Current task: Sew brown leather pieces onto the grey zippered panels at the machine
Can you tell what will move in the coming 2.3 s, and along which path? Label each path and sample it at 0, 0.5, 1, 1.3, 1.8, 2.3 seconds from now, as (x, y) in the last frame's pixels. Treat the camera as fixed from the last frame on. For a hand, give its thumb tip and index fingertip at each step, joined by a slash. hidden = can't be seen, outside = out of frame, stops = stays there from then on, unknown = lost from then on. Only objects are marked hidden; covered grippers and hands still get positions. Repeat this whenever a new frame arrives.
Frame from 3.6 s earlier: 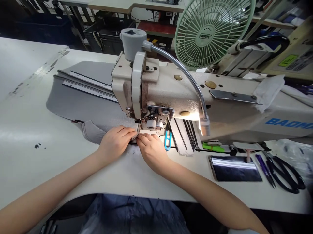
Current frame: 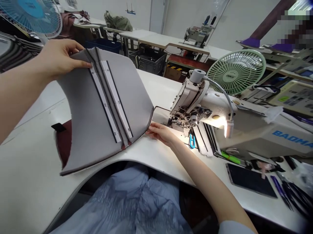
grey panel with brown leather side sewn on: (108, 107) (101, 68) (100, 148) (95, 147) (96, 144) (97, 140)
right hand: (147, 129)/(148, 126) (140, 111)/(145, 115) (142, 136)/(139, 133) (136, 134)/(131, 134) (140, 138)/(137, 136) (138, 145)/(135, 143)

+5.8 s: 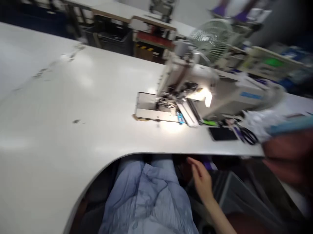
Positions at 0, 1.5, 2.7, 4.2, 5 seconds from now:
brown leather piece with grey backing: hidden (200, 167) (119, 116) (116, 114) (112, 158)
left hand: (56, 197)/(69, 197) (199, 181)/(191, 168) (128, 125)/(132, 123) (108, 167)/(106, 168) unknown
right hand: (193, 168)/(189, 161) (194, 197)/(198, 167) (127, 115)/(123, 107) (137, 109)/(125, 104) (135, 121)/(125, 114)

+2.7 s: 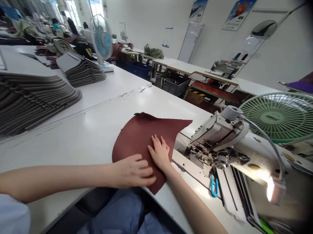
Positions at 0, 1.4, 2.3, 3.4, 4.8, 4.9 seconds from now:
brown leather piece with grey backing: (144, 143) (143, 139) (117, 177) (156, 202) (161, 205) (160, 205)
grey panel with white strips: hidden (113, 177) (49, 116) (157, 140) stops
left hand: (146, 157)/(150, 156) (110, 184)/(109, 183) (89, 76)/(98, 75) (168, 169)/(186, 163) (174, 168)/(187, 163) (175, 168)/(186, 162)
right hand: (150, 146)/(151, 137) (161, 145)/(154, 135) (154, 155)/(149, 144) (173, 195)/(165, 177) (180, 190)/(172, 176) (180, 189)/(172, 175)

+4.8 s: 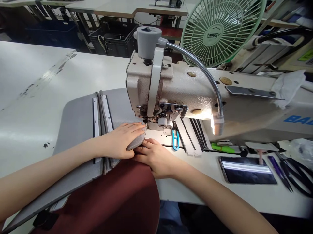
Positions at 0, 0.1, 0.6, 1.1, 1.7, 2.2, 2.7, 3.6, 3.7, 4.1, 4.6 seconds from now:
brown leather piece with grey backing: (117, 201) (117, 201) (115, 200) (117, 199) (119, 196) (119, 190) (111, 196) (100, 184) (97, 181) (95, 174) (106, 174)
grey panel with white strips: (93, 133) (94, 133) (94, 132) (97, 128) (100, 123) (101, 116) (104, 117) (100, 113) (99, 112) (97, 110) (99, 109)
left hand: (131, 148)/(145, 132) (132, 147)/(145, 132) (131, 148)/(145, 133) (135, 142)/(137, 144) (140, 133)/(140, 135) (142, 129)/(144, 131) (125, 144)/(134, 139) (140, 133)/(142, 130) (142, 132)/(142, 131) (141, 133)/(140, 131) (123, 138)/(135, 130)
right hand: (142, 167)/(130, 158) (141, 165)/(130, 156) (142, 167)/(130, 157) (142, 160)/(136, 154) (145, 152)/(137, 143) (148, 144)/(139, 135) (145, 155)/(137, 142) (141, 158)/(134, 145) (138, 156)/(132, 145) (129, 179)/(120, 157) (132, 166)/(125, 152)

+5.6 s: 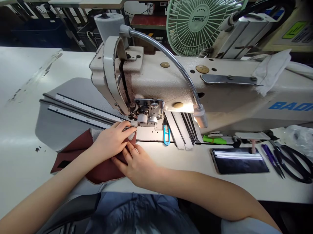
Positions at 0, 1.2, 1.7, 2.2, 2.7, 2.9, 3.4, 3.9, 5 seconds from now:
brown leather piece with grey backing: (93, 164) (96, 160) (92, 158) (91, 154) (92, 149) (91, 146) (91, 141) (118, 148) (93, 127)
grey panel with white strips: (81, 112) (78, 110) (76, 106) (80, 111) (79, 106) (78, 104) (79, 103) (79, 102) (71, 89)
left hand: (125, 137)/(135, 130) (127, 128)/(133, 125) (128, 131)/(133, 124) (128, 131)/(134, 127) (128, 128)/(133, 127) (127, 124)/(132, 125) (129, 127)/(132, 129) (112, 146)/(124, 139) (125, 135)/(132, 136)
right hand: (123, 167)/(114, 154) (126, 157)/(116, 149) (127, 154)/(122, 146) (126, 157)/(123, 152) (125, 155)/(119, 147) (125, 152)/(117, 145) (128, 149)/(125, 146) (125, 170)/(115, 161) (125, 163)/(124, 147)

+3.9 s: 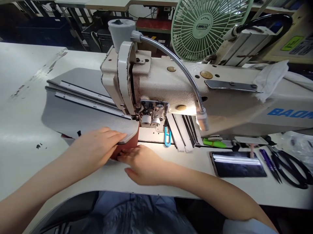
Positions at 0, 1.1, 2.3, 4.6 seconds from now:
brown leather piece with grey backing: (120, 148) (96, 126) (102, 104) outside
grey panel with white strips: (86, 101) (77, 88) (88, 77) (79, 128)
left hand: (115, 145)/(126, 139) (127, 135)/(134, 137) (131, 118)/(133, 119) (82, 140)/(99, 136)
right hand: (127, 170)/(117, 161) (126, 163)/(125, 147) (129, 138)/(128, 128) (124, 145)/(121, 141)

